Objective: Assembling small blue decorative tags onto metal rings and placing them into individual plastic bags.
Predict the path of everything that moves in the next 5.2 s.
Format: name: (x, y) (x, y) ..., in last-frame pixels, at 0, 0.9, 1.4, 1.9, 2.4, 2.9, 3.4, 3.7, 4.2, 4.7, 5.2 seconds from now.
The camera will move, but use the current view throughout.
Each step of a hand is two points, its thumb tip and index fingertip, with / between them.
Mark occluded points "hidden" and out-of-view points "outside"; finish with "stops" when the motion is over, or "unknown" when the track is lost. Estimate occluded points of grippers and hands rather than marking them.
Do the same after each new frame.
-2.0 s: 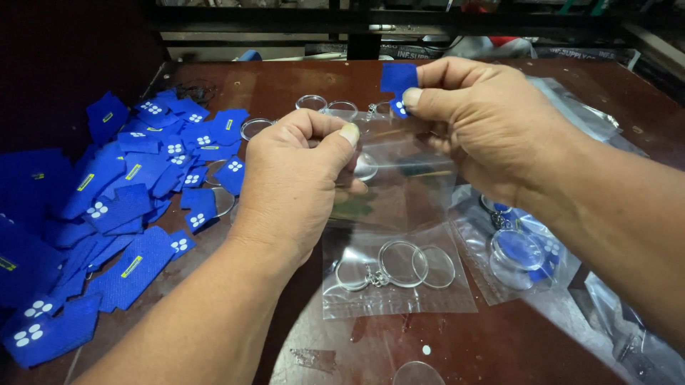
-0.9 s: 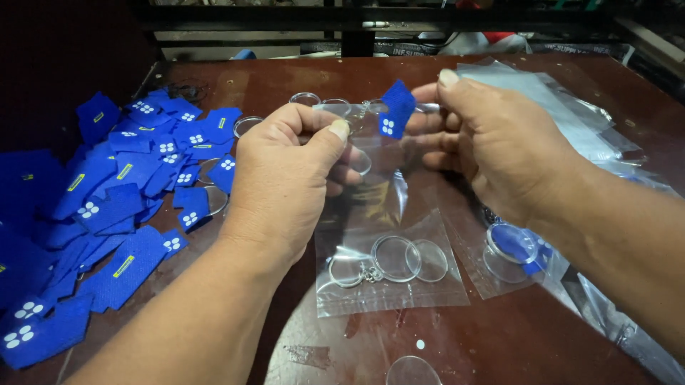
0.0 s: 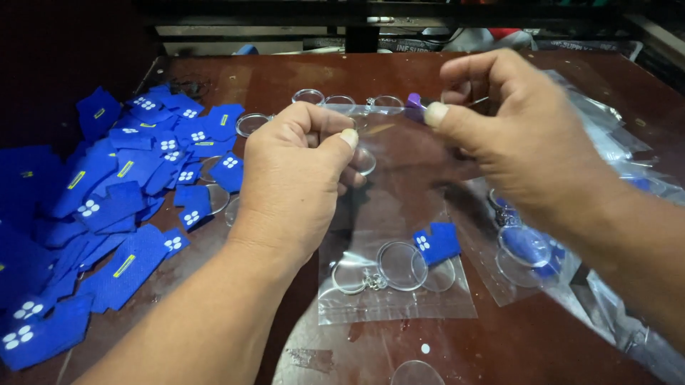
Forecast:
small blue tag with white dots: (437, 244) (475, 115) (439, 58) (407, 77) (399, 83) (397, 87) (399, 100) (402, 102) (408, 96) (420, 107) (423, 105)
right hand: (431, 113)/(437, 84) (469, 108)/(461, 110) (430, 76)/(434, 63) (410, 71)/(417, 72) (403, 78)/(412, 83) (401, 85)/(409, 86) (403, 106)/(409, 101) (411, 104)/(412, 104) (414, 92)/(423, 100) (430, 116)/(429, 118) (424, 114)/(427, 114)

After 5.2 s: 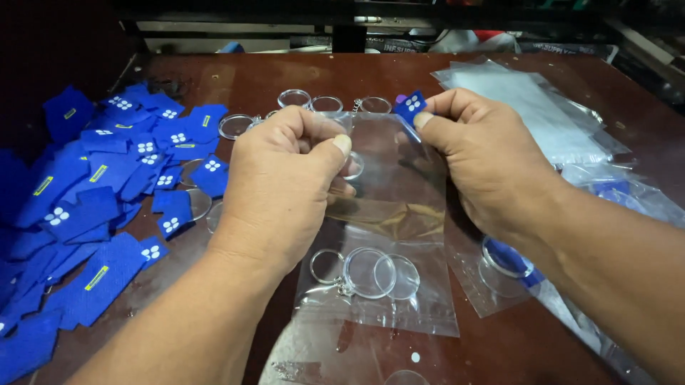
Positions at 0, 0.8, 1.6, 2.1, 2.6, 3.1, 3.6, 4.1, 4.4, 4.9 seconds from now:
small blue tag with white dots: (410, 108) (394, 134) (392, 138) (392, 139) (407, 120) (407, 70) (379, 98) (398, 78) (401, 79) (394, 108)
right hand: (411, 117)/(414, 118) (396, 137)/(399, 141) (394, 138)/(394, 146) (394, 141)/(396, 148) (406, 122)/(411, 130) (408, 70)/(413, 77) (377, 116)/(381, 105) (393, 99)/(400, 90) (395, 94)/(405, 87) (386, 126)/(393, 115)

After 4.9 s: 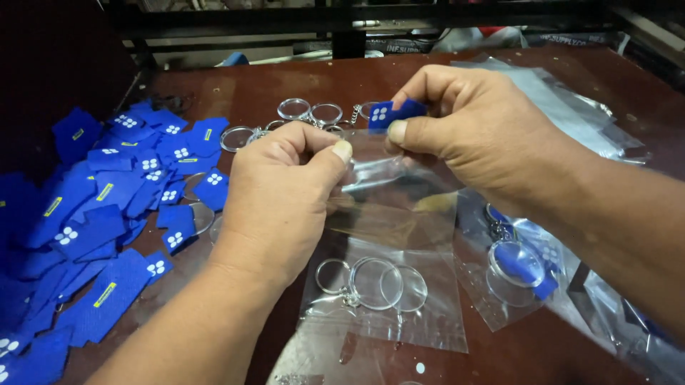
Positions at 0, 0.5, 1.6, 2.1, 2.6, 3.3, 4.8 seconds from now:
small blue tag with white dots: (391, 113) (392, 115) (388, 82) (370, 129) (391, 96) (373, 117) (376, 110)
left hand: (346, 149)/(349, 165) (343, 147)/(348, 162) (342, 145)/(346, 160) (342, 145)/(349, 153) (338, 145)/(342, 154) stops
right hand: (384, 132)/(390, 121) (389, 126)/(397, 126) (397, 82)/(402, 91) (380, 140)/(387, 144) (399, 112)/(408, 116) (386, 126)/(390, 127) (387, 111)/(388, 113)

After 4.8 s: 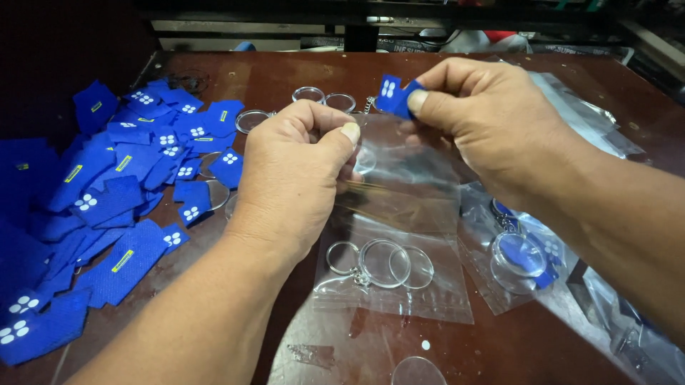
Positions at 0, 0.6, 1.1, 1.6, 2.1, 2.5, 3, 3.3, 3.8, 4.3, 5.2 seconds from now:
small blue tag with white dots: (396, 97) (369, 152) (369, 152) (376, 151) (394, 125) (427, 52) (413, 97) (416, 90) (421, 74) (409, 104) (402, 107)
empty clear plastic bag: (399, 176) (397, 173) (392, 173) (395, 171) (395, 168) stops
right hand: (404, 101)/(406, 102) (447, 84)/(416, 107) (391, 152)/(363, 144) (380, 158)/(384, 153) (401, 132)/(406, 150) (427, 57)/(432, 69) (412, 111)/(419, 120) (412, 110)/(418, 115) (416, 96)/(432, 100) (405, 119)/(409, 118) (402, 116)/(408, 117)

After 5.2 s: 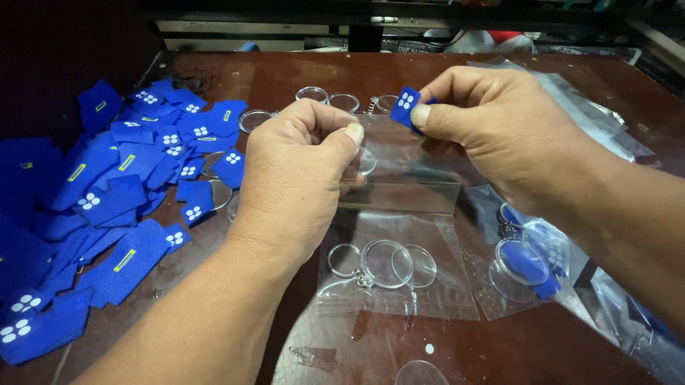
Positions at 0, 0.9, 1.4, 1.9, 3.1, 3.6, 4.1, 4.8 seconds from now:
small blue tag with white dots: (407, 108) (401, 231) (392, 219) (420, 179) (418, 57) (402, 100) (417, 94) (516, 84)
right hand: (407, 116)/(412, 118) (417, 201)/(414, 210) (409, 222)/(402, 233) (427, 189)/(406, 190) (422, 53)/(420, 59) (408, 106)/(404, 105) (426, 89)/(429, 95) (531, 76)/(528, 89)

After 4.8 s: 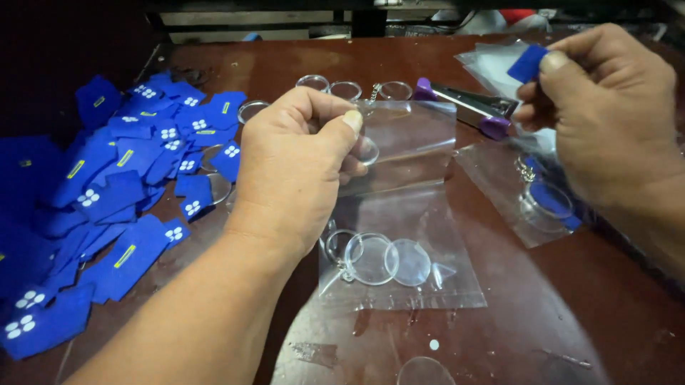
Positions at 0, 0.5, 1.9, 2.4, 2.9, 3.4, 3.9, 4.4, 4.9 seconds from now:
small blue tag with white dots: (530, 64) (431, 33) (399, 85) (404, 101) (424, 69) (424, 79) (408, 93) (412, 63) (409, 82)
left hand: (353, 119)/(357, 124) (360, 118)/(362, 127) (358, 114)/(360, 124) (358, 113)/(359, 121) (364, 119)/(363, 128) (367, 124)/(370, 129) (361, 119)/(365, 127) stops
right hand: (546, 55)/(543, 69) (441, 16)/(455, 29) (404, 81)/(407, 80) (406, 103)/(408, 102) (431, 68)/(428, 55) (434, 79)/(440, 71) (415, 91)/(428, 85) (420, 61)/(429, 62) (412, 92)/(422, 89)

